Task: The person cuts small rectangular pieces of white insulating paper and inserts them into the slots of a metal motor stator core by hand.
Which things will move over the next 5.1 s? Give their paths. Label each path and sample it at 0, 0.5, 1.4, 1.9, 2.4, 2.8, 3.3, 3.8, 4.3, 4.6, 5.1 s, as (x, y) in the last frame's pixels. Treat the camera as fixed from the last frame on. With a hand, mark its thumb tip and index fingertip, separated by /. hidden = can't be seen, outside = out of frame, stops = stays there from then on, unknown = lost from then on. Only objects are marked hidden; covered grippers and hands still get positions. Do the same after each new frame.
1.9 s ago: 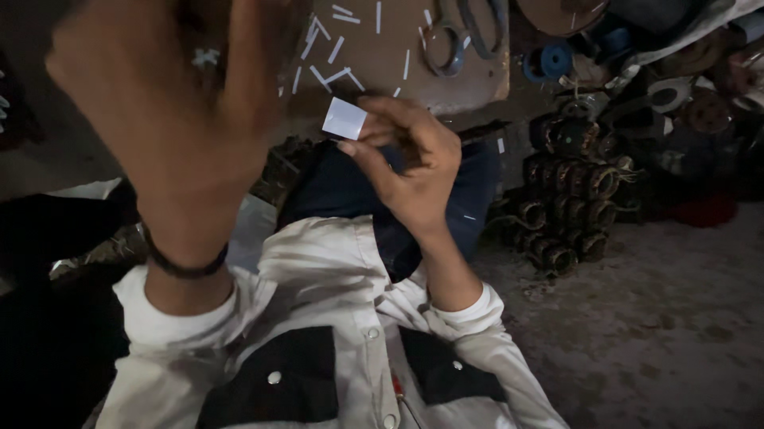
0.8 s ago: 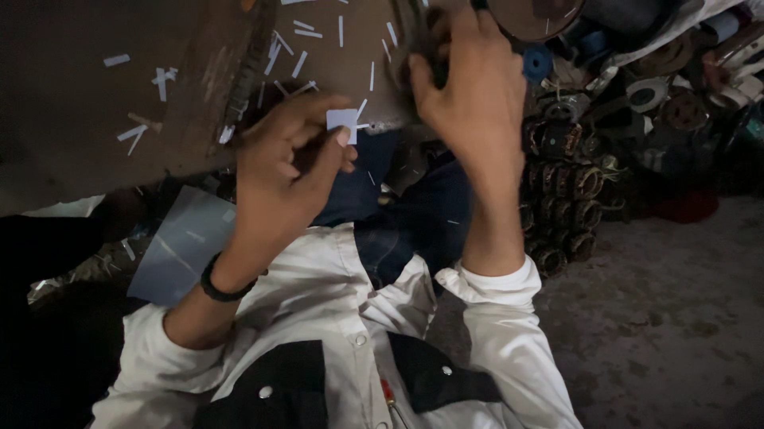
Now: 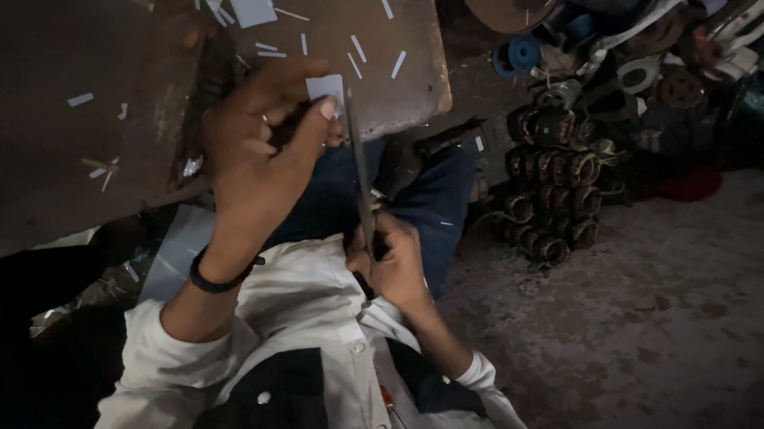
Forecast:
large metal scissors with blue handles: (361, 185) (357, 189) (378, 85) (376, 53) stops
rusty metal stator core: (165, 101) (165, 101) (165, 101) (165, 101) (165, 101) (175, 105) (187, 110) (166, 123) (147, 139) (152, 138) (152, 148)
small white insulating paper piece: (325, 94) (330, 95) (326, 123) (338, 143) (334, 161) (356, 153) (257, 159) (213, 171) (214, 174) (204, 168) (202, 168)
left hand: (329, 103)/(323, 65) (336, 110)/(337, 75) (317, 125)/(316, 101) (330, 154)/(323, 141) (333, 163)/(323, 155) (275, 134)/(258, 99) (166, 119)/(182, 99) (150, 197)/(146, 126) (159, 205)/(22, 122) (154, 224)/(47, 121) (135, 235)/(75, 119)
right hand: (341, 255)/(361, 244) (329, 246)/(356, 243) (386, 144)/(400, 125) (360, 143)/(364, 109) (357, 160)/(347, 142) (356, 159)/(369, 139) (271, 164)/(277, 153) (226, 176)/(225, 160) (225, 186)/(223, 152) (224, 176)/(223, 152) (212, 167)/(240, 128)

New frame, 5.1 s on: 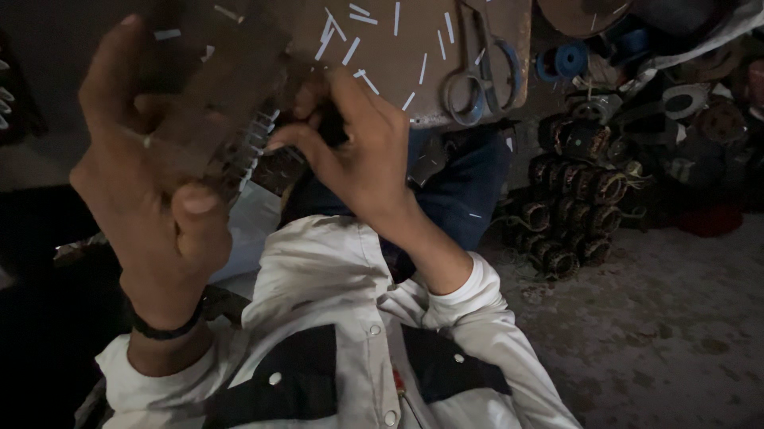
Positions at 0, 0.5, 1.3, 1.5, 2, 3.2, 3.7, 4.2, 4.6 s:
rusty metal stator core: (221, 101) (229, 95) (263, 45) (258, 45) (288, 53) (288, 53) (251, 10) (264, 25) (265, 19)
small white insulating paper piece: hidden hidden (335, 107) (347, 137) (384, 199) (379, 179) (334, 69) (303, 54) (300, 45)
left hand: (201, 192)/(148, 58) (214, 186)/(166, 55) (317, 24)/outside (307, 34)/outside (375, 232)/(366, 191) (322, 186)/(312, 162) (202, 97)/outside (218, 100)/(199, 3) (222, 81)/outside
right hand: (270, 131)/(307, 95) (275, 129)/(309, 97) (340, 170)/(341, 116) (366, 161)/(357, 141) (411, 179)/(408, 172) (396, 173)/(393, 165) (336, 83)/(349, 58) (321, 67)/(326, 47) (307, 65)/(317, 38)

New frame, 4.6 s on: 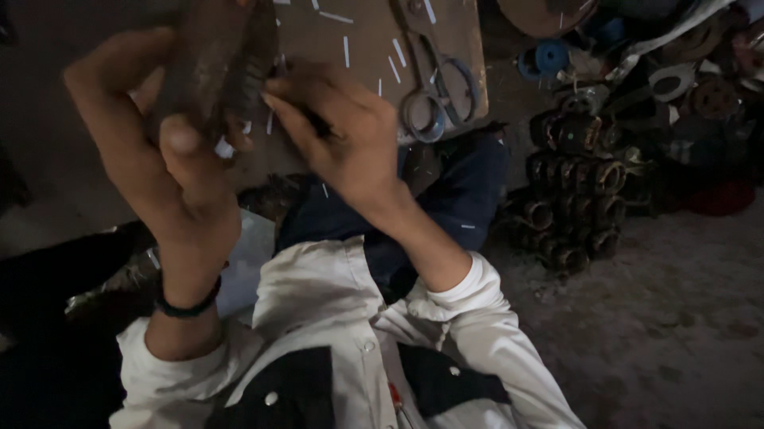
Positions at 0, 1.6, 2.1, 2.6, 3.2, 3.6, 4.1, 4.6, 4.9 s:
rusty metal stator core: (217, 69) (238, 112) (252, 122) (242, 97) (242, 97) (242, 97) (242, 97) (182, 72) (227, 71)
small white insulating paper piece: hidden hidden hidden hidden (359, 187) (367, 203) (350, 176) (293, 120) (294, 121)
left hand: (183, 130)/(160, 52) (214, 176)/(194, 109) (232, 191)/(206, 121) (196, 223)/(114, 149) (344, 198)/(337, 182) (355, 208)/(354, 195) (292, 199)/(277, 176) (99, 50)/(115, 46) (175, 71)/(182, 53)
right hand: (271, 101)/(276, 76) outside unknown

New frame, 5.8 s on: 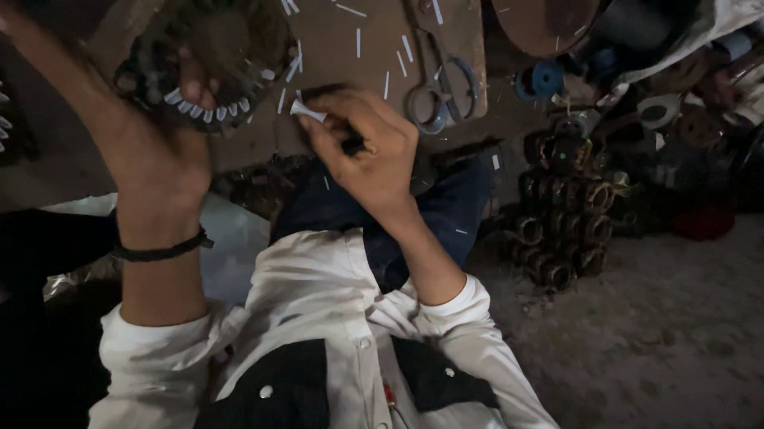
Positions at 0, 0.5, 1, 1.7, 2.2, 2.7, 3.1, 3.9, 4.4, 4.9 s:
rusty metal stator core: (209, 57) (245, 49) (262, 45) (255, 39) (254, 49) (235, 69) (231, 127) (245, 120) (245, 120) (252, 124)
small white insulating paper piece: (306, 111) (305, 112) (304, 62) (314, 65) hidden hidden hidden hidden hidden hidden
small white insulating paper piece: hidden hidden hidden hidden hidden hidden (378, 97) (364, 203) (352, 215) (327, 165)
left hand: (66, 65)/(84, 18) (242, 38)/(237, 38) outside/(270, 2) (306, 27)/(288, 24) (313, 42)/(276, 40) (220, 146)/(147, 6) (220, 208)/(91, 99) (359, 208)/(355, 192) (340, 218)/(345, 219) (263, 186)/(263, 126)
right hand: (308, 118)/(317, 100) (319, 117)/(324, 105) (321, 69)/(327, 52) (326, 71)/(333, 48) (328, 53)/(363, 26) (374, 34)/(383, 8) (380, 111)/(385, 95) (377, 191)/(384, 187) (376, 210)/(361, 199) (343, 168)/(345, 157)

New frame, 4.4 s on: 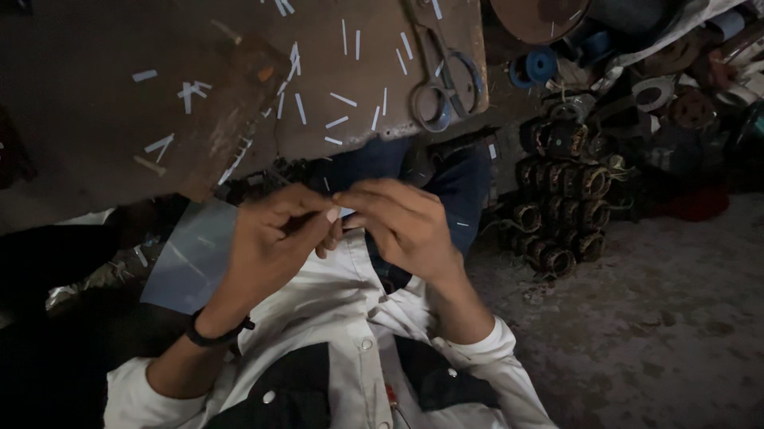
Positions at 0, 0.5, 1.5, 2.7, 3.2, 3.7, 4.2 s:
rusty metal stator core: (230, 117) (234, 124) (237, 121) (228, 130) (242, 127) stops
small white insulating paper piece: (343, 212) (313, 162) (266, 145) hidden hidden hidden hidden
small white insulating paper piece: hidden hidden hidden hidden (361, 113) (366, 120) (361, 216)
left hand: (330, 216)/(336, 216) (244, 188)/(240, 127) (207, 134)/(237, 79) (247, 123)/(265, 75) (256, 217)/(248, 214) (334, 209)/(332, 184) (354, 225)/(352, 207)
right hand: (366, 207)/(351, 196) (330, 165)/(331, 154) (278, 157)/(282, 136) unknown

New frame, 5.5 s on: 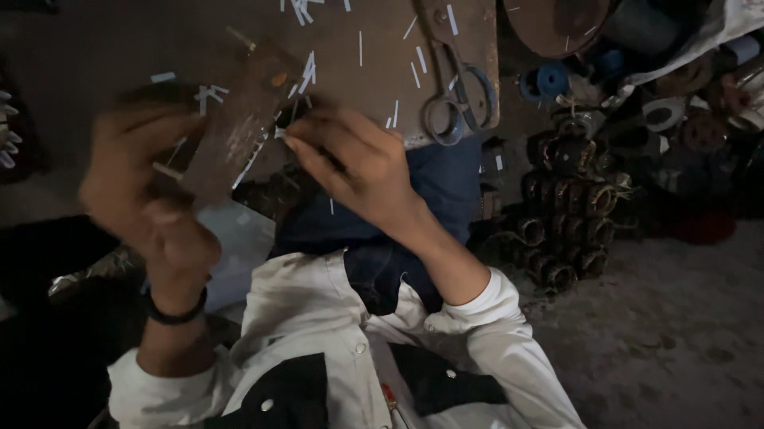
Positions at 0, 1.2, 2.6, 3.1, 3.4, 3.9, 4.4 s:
rusty metal stator core: (242, 125) (245, 128) (248, 143) (261, 147) (266, 144) (249, 141) (249, 141)
small white insulating paper piece: hidden hidden hidden hidden (317, 40) (363, 152) (370, 182)
left hand: (152, 216)/(184, 126) (167, 205)/(228, 99) (244, 145)/(232, 105) (217, 184)/(221, 100) (201, 203)/(216, 108) (271, 261)/(225, 254) (360, 196)/(354, 177)
right hand: (292, 143)/(296, 127) (282, 139)/(289, 118) (366, 21)/outside outside (349, 96)/(305, 53) (362, 165)/(370, 160) (382, 173)/(384, 169)

